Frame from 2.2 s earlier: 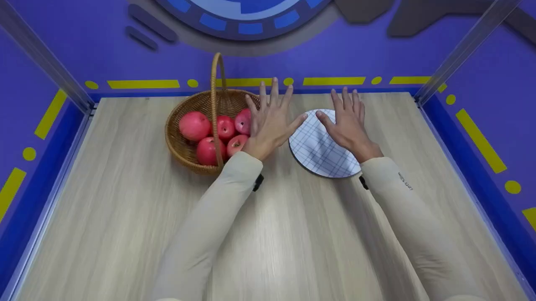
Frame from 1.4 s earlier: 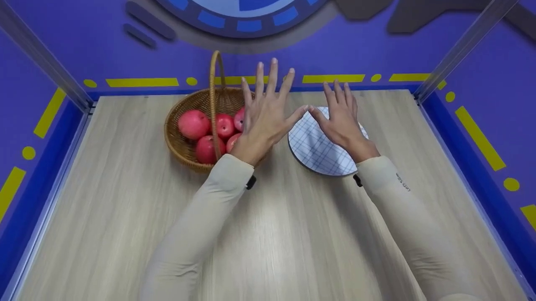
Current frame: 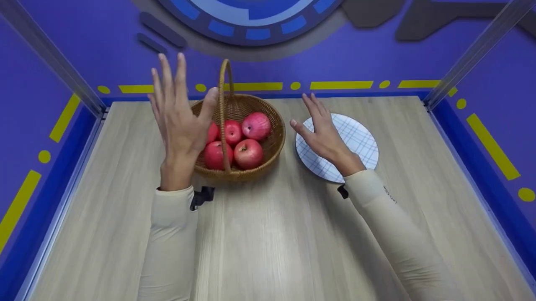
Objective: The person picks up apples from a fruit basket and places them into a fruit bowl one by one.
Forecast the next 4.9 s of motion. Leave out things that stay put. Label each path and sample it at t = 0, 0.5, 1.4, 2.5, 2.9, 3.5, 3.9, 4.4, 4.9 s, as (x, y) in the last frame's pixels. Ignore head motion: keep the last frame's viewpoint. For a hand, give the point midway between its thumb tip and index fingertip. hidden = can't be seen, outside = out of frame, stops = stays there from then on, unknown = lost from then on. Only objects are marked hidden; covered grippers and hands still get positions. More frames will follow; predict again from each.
wicker basket with handle: (232, 138) (232, 138) (232, 138) (230, 135) (235, 135) (243, 133) (249, 132) stops
left hand: (201, 76) (184, 95) (183, 129) (186, 143) (190, 142) (200, 141) (208, 139) stops
right hand: (300, 111) (292, 119) (282, 130) (279, 135) (284, 135) (293, 134) (299, 133) (300, 133) (296, 123)

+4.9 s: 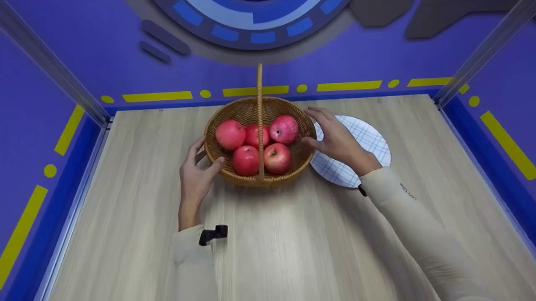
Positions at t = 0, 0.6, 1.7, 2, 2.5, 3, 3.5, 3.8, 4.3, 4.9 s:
pink streaked apple: (284, 130) (284, 130) (275, 133) (274, 132) (275, 126) (277, 121) (290, 111) (302, 105) (318, 101) (331, 103)
right hand: (305, 129) (286, 130) (280, 134) (280, 134) (280, 127) (287, 122) (301, 112) (311, 107) (326, 103) (339, 104)

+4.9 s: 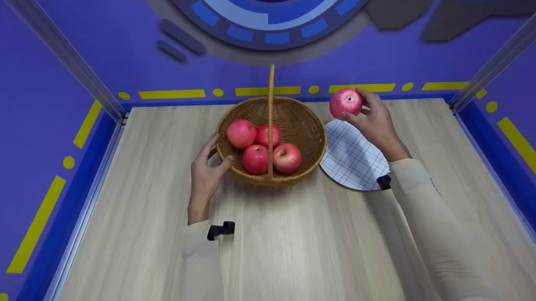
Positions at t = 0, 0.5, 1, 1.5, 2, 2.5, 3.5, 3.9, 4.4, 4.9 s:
pink streaked apple: (345, 105) (350, 109) (353, 115) (355, 119) (355, 124) stops
right hand: (351, 106) (357, 111) (360, 116) (362, 121) (362, 124) (363, 127) (363, 127) (365, 128) (368, 124) (363, 117)

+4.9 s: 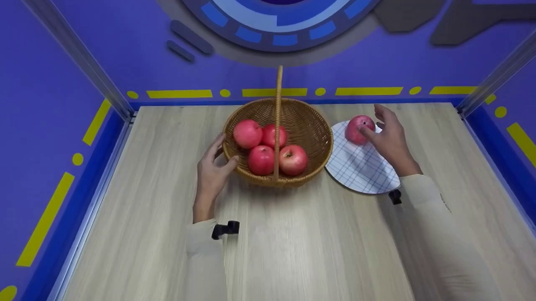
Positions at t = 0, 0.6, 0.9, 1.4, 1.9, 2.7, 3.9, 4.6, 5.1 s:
right hand: (369, 120) (354, 119) (347, 120) (328, 130) (311, 144) (297, 153) (293, 157) stops

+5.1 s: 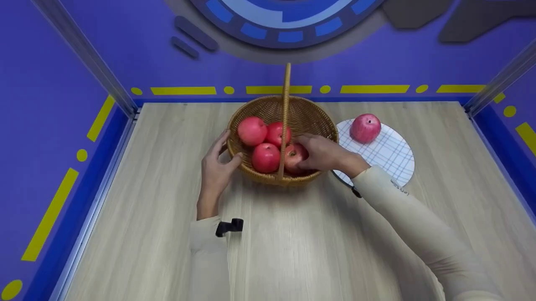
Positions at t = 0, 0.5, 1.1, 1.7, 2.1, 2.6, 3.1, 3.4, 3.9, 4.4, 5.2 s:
red and yellow apple: (295, 158) (295, 155) (298, 148) (312, 135) (328, 129) (351, 127) (362, 126) (365, 126) (364, 128) (361, 131) (353, 140)
right hand: (295, 157) (296, 156) (300, 148) (315, 136) (332, 131) (357, 131) (370, 129) (372, 129) (371, 131) (367, 133) (359, 141)

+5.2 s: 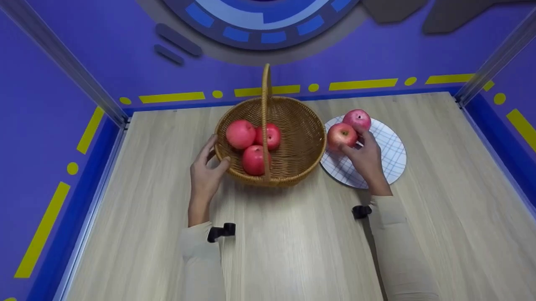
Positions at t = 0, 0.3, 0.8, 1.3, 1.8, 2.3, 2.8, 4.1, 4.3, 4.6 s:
small deep red apple: (268, 136) (268, 136) (268, 136) (268, 136) (268, 136) (268, 136) (268, 136) (288, 163) stops
right hand: (349, 138) (347, 140) (346, 142) (349, 143) (322, 125) (291, 132) (292, 139) (289, 161) stops

